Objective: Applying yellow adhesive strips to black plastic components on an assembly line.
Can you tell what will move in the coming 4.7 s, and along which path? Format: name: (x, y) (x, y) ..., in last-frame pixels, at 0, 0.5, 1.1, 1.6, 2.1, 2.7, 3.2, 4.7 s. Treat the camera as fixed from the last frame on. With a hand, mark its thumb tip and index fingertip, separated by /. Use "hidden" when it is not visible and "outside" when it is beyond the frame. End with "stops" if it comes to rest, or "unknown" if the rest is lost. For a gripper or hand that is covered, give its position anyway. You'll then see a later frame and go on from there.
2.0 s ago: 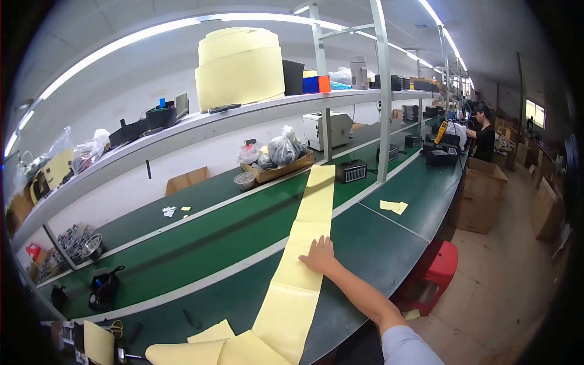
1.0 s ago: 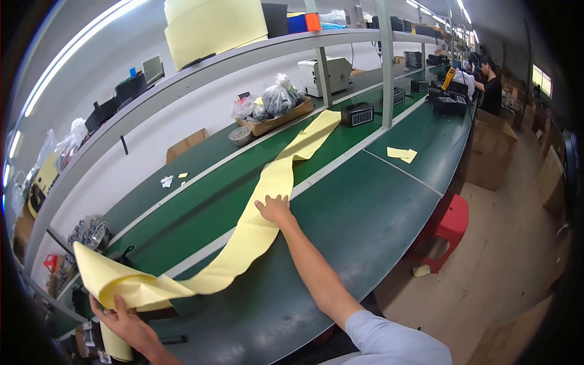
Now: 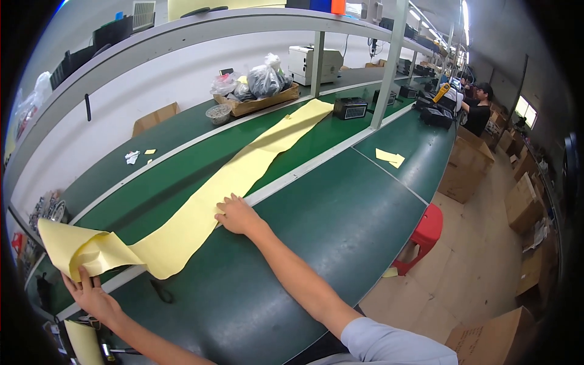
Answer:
long yellow adhesive backing strip: (201, 212) (227, 206) (212, 246) (235, 259) (240, 264) (270, 259) (367, 265) (399, 294)
left hand: (77, 266)/(65, 262) (59, 288)/(49, 282) outside outside outside outside outside outside
right hand: (217, 216)/(220, 202) (202, 234)/(201, 214) (216, 237)/(210, 214) (263, 221)/(238, 213) (264, 169)/(262, 161) (308, 187)/(306, 177) (388, 221)/(404, 208) (409, 158)/(405, 162)

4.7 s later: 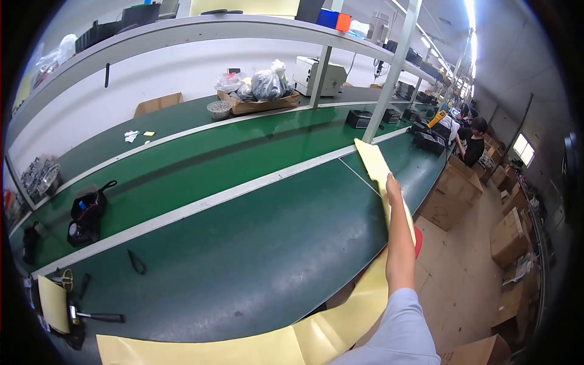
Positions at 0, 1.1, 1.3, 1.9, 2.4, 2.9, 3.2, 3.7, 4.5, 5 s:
long yellow adhesive backing strip: (365, 301) (370, 280) (368, 285) (342, 320) (347, 318) (350, 315) (351, 313) (351, 310) (351, 310) (356, 303)
black foam scrap with yellow backing: (374, 170) (374, 170) (374, 170) (375, 169) (373, 169) (381, 166) (349, 165) stops
small yellow paper scrap: (382, 177) (382, 177) (382, 177) (382, 177) (382, 177) (382, 177) (382, 177) (377, 177) (386, 160) (365, 166)
left hand: outside (203, 345)/(207, 352) (201, 350)/(206, 360) (198, 351)/(198, 358) (199, 356)/(202, 363) (197, 356)/(204, 364) (196, 357)/outside (195, 357)/outside (191, 360)/outside (200, 355)/(206, 364)
right hand: (394, 176)/(389, 180) (375, 178)/(380, 174) (370, 171)/(373, 165) (374, 167)/(373, 166) (374, 167)/(375, 167) (384, 160)/(386, 159) (372, 161)/(369, 156) (376, 178)/(367, 176) (387, 168)/(392, 166) (383, 165)/(382, 166)

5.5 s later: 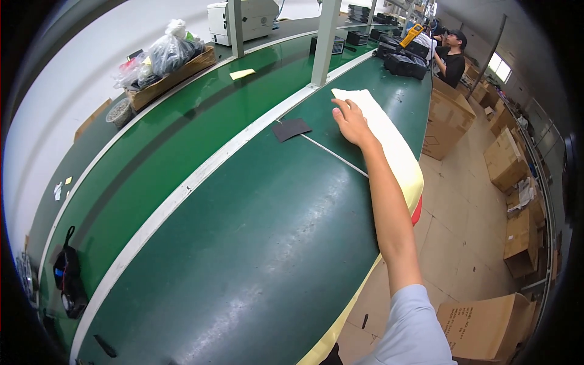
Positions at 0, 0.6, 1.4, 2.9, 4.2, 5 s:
long yellow adhesive backing strip: (351, 304) (350, 305) (316, 331) outside outside outside
narrow black adhesive foam strip: hidden outside outside (139, 351) outside outside
left hand: outside outside outside outside (200, 363)/(180, 342) outside
right hand: (335, 109)/(336, 99) (359, 144)/(374, 146) (406, 168)/(418, 149) outside (344, 334)/(343, 336) outside

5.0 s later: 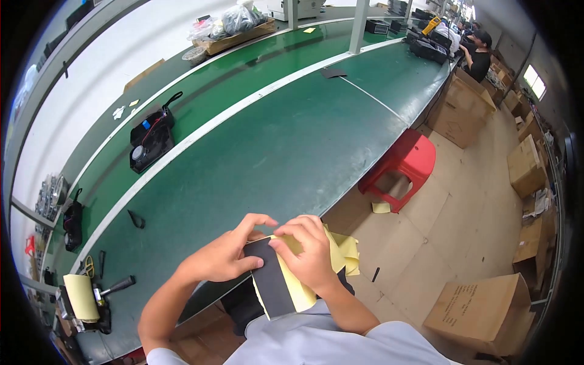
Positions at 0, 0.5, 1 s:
long yellow adhesive backing strip: (306, 278) (331, 237) (280, 236)
narrow black adhesive foam strip: (276, 278) (286, 230) (294, 180)
left hand: (264, 263)/(272, 229) (287, 230)/(282, 204) (244, 216)/(243, 198)
right hand: (276, 241)/(282, 234) (294, 225)/(300, 221) (298, 174)/(300, 176)

